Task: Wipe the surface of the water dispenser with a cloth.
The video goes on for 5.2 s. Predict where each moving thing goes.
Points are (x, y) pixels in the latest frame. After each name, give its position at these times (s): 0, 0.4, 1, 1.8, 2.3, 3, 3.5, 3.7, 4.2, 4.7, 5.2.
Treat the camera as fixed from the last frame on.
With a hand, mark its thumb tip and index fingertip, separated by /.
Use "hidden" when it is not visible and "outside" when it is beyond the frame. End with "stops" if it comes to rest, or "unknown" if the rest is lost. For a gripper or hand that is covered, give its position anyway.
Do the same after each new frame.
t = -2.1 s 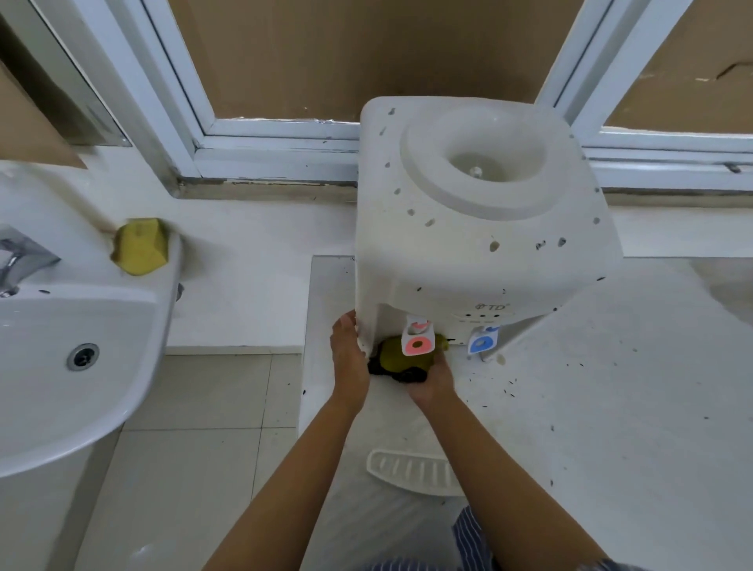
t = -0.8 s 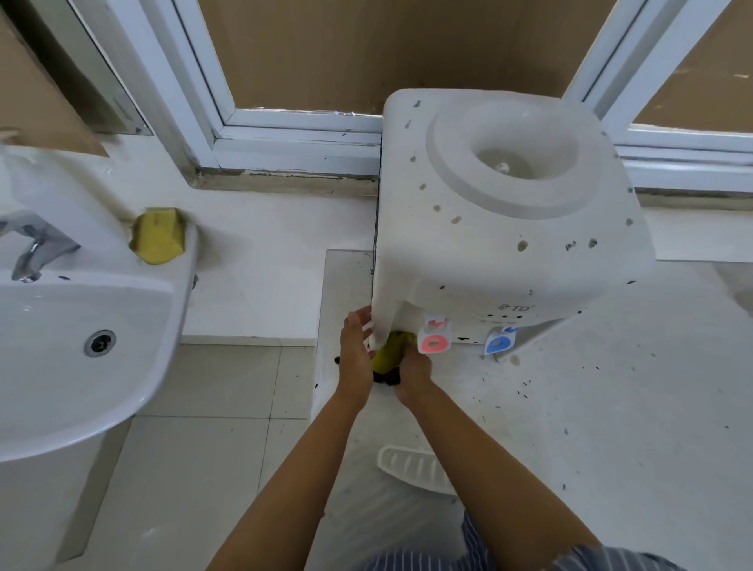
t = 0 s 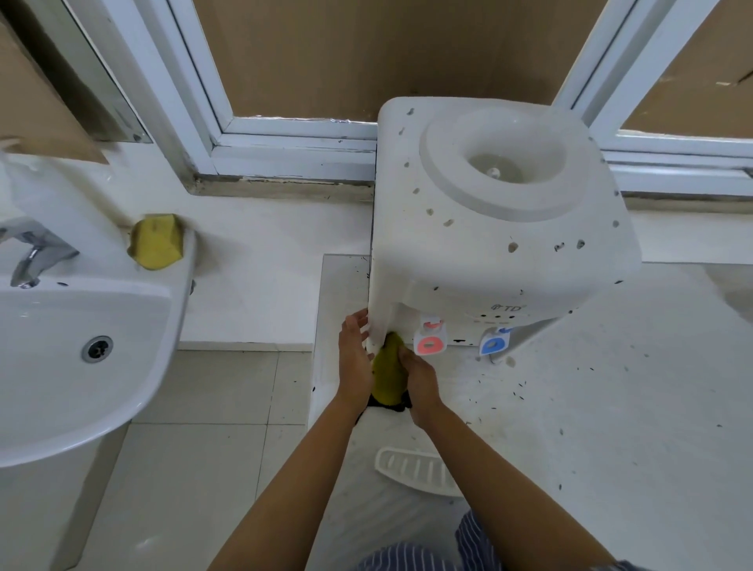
yellow cloth with black edging: (389, 373) (394, 363) (397, 360) (466, 357) (466, 363) (398, 363) (394, 368) (390, 375) (426, 366) (446, 384) (505, 449)
left hand: (351, 319)/(369, 312) (351, 319)/(368, 312) (353, 320)/(368, 312) (362, 319)/(372, 308) (371, 318)/(379, 308) (359, 320)/(371, 309) (355, 319)/(372, 311) (354, 321)/(370, 311) (352, 323)/(366, 311) (353, 330)/(355, 329) (500, 414)/(472, 388)
right hand: (399, 351)/(390, 356) (415, 349)/(403, 346) (414, 343)/(402, 344) (490, 355)/(474, 348) (492, 349)/(473, 344) (416, 348)/(407, 349) (404, 345)/(396, 345) (395, 347)/(384, 352) (447, 343)/(435, 345) (461, 356)/(447, 357) (516, 395)/(490, 387)

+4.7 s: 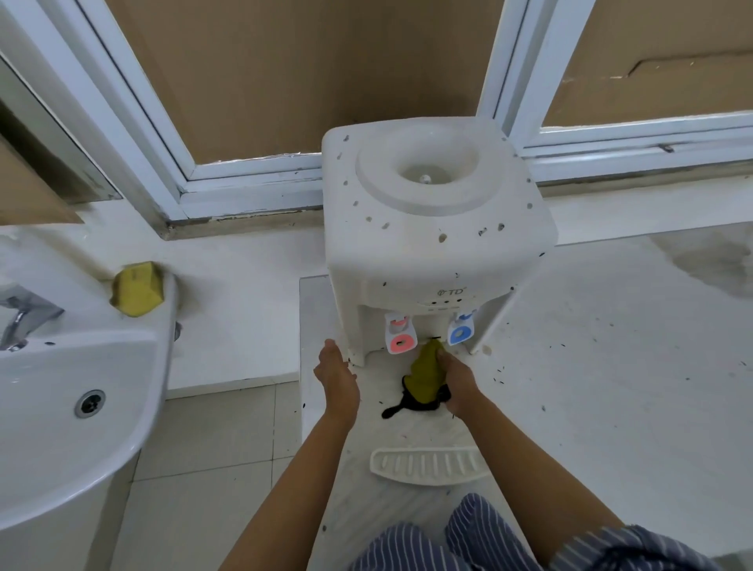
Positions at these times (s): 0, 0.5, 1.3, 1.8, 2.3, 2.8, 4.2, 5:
yellow cloth with black edging: (425, 378) (469, 413) (618, 363) (601, 349) (553, 315) (548, 306) (541, 322) (541, 322)
white slotted drip tray: (431, 465) (431, 465) (431, 465) (431, 465) (431, 465) (431, 465) (431, 402) (421, 357)
left hand: (329, 341)/(333, 341) (470, 393)/(448, 377) (600, 353)/(583, 345) (573, 331)/(561, 320) (522, 305)/(517, 292) (528, 328)/(528, 318) (378, 407)/(369, 397) (382, 362)/(376, 365)
right hand: (439, 352)/(427, 356) (485, 375)/(463, 373) (634, 338)/(603, 343) (609, 320)/(597, 323) (561, 292)/(557, 291) (558, 335)/(547, 320) (479, 414)/(477, 381) (473, 349)/(463, 353)

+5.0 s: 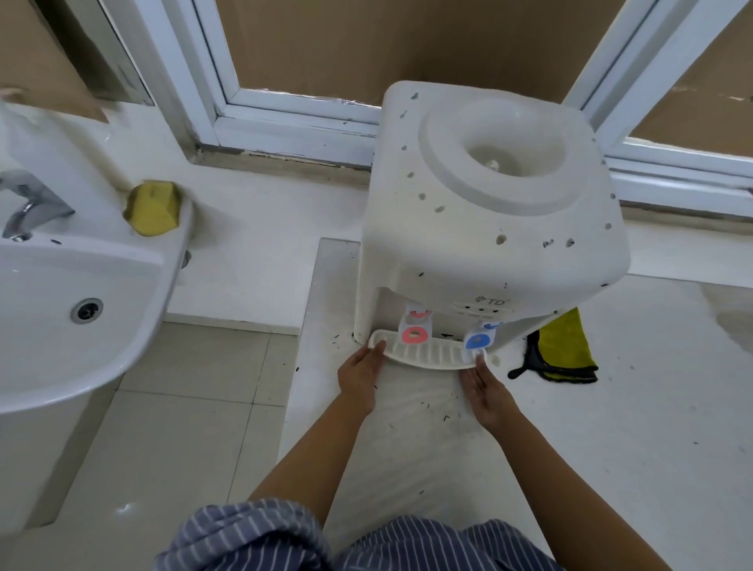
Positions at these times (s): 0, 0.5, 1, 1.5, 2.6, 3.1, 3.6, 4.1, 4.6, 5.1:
yellow cloth with black edging: (561, 347) (561, 347) (561, 347) (561, 347) (572, 339) (562, 338) (569, 410) (541, 436) (490, 375) (496, 380)
white slotted drip tray: (428, 352) (431, 349) (430, 349) (429, 348) (396, 341) stops
left hand: (387, 346)/(379, 347) (390, 332)/(361, 353) (388, 329)/(367, 354) (388, 333)/(361, 356) (535, 357)/(537, 360) (549, 344)/(530, 343) (550, 365)/(540, 364) (508, 405)/(503, 411) (447, 318)/(467, 328) (448, 318)/(471, 332)
right hand: (482, 356)/(470, 357) (474, 355)/(470, 363) (472, 356)/(470, 361) (476, 356)/(482, 354) (603, 378)/(604, 374) (566, 332)/(565, 346) (587, 393)/(556, 400) (559, 393)/(549, 389) (495, 349)/(494, 341) (504, 357)/(506, 342)

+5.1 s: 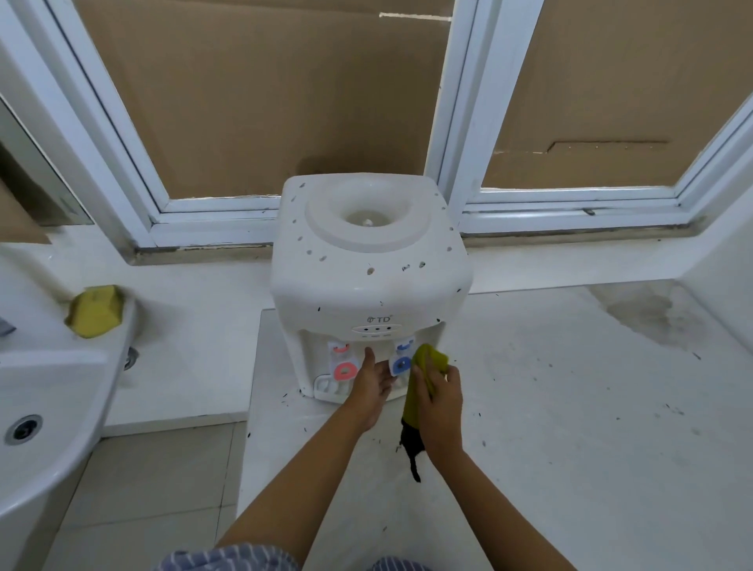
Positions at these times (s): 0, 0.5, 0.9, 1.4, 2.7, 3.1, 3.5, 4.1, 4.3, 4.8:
yellow cloth with black edging: (418, 392) (409, 394) (408, 403) (412, 373) (411, 410) (409, 408) (397, 418) (407, 396) (392, 406) (410, 411)
left hand: (372, 351)/(399, 360) (368, 351)/(396, 365) (369, 352)/(397, 368) (370, 350)/(397, 370) (364, 352)/(392, 373) (363, 352)/(392, 372) (362, 354)/(394, 373) (358, 358)/(392, 376) stops
right hand: (421, 371)/(422, 359) (412, 379)/(419, 355) (411, 390)/(419, 366) (409, 371)/(412, 341) (428, 390)/(430, 378) (426, 386)/(430, 370) (399, 400)/(396, 372) (412, 394)/(409, 361) (397, 394)/(394, 364) (412, 398)/(416, 371)

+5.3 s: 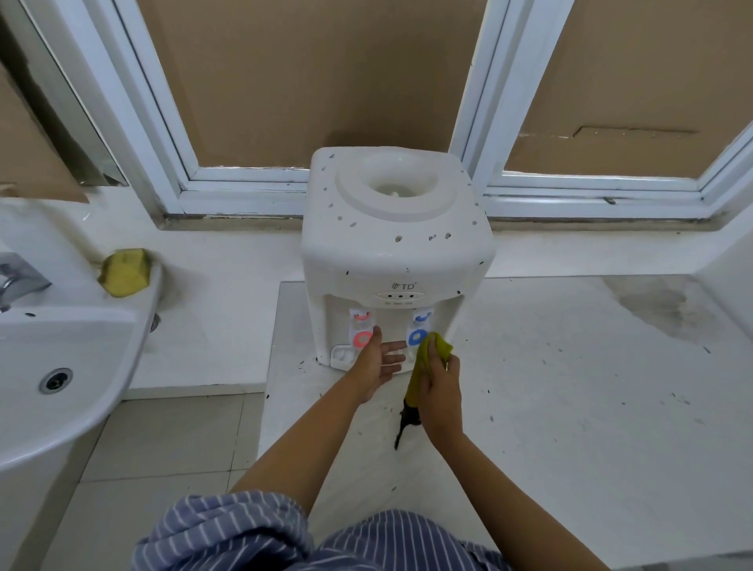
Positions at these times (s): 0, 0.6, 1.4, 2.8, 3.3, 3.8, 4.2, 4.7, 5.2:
yellow cloth with black edging: (421, 373) (391, 407) (356, 387) (356, 364) (357, 319) (357, 318) (358, 336) (360, 321) (364, 365)
left hand: (376, 327)/(406, 346) (364, 339)/(392, 366) (355, 361)/(359, 367) (358, 347)/(350, 353) (365, 321)/(361, 317) (365, 309)/(349, 307) (353, 326)/(353, 328) (361, 316)/(360, 316) (367, 353)/(347, 358)
right hand: (427, 369)/(435, 335) (394, 363)/(380, 362) (389, 377)/(378, 379) (385, 330)/(373, 332) (396, 328)/(377, 324) (400, 326)/(378, 327) (400, 325)/(377, 327) (400, 328)/(381, 329) (388, 348)/(381, 356)

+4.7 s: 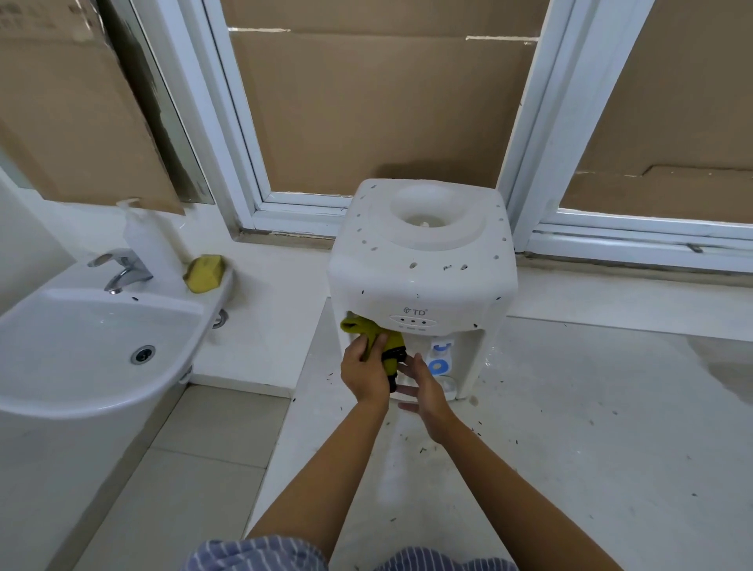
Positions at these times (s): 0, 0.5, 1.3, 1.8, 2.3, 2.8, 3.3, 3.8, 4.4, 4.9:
yellow cloth with black edging: (378, 340) (379, 386) (392, 424) (444, 435) (468, 420) (448, 394) (446, 411) (433, 401) (442, 413) (459, 403)
left hand: (380, 336)/(379, 336) (383, 374)/(365, 376) (388, 405)/(377, 403) (439, 425)/(439, 419) (411, 373)/(421, 388) (404, 353)/(431, 368) (402, 353)/(431, 370) (400, 352)/(432, 369) (396, 351)/(425, 370) (419, 360)/(429, 386)
right hand: (417, 354)/(402, 353) (403, 372)/(399, 380) (415, 400)/(410, 416) (454, 412)/(441, 414) (471, 380)/(473, 380) (444, 390)/(443, 385) (443, 399)/(445, 389) (432, 395)/(433, 370) (442, 401)/(436, 381) (464, 378)/(467, 359)

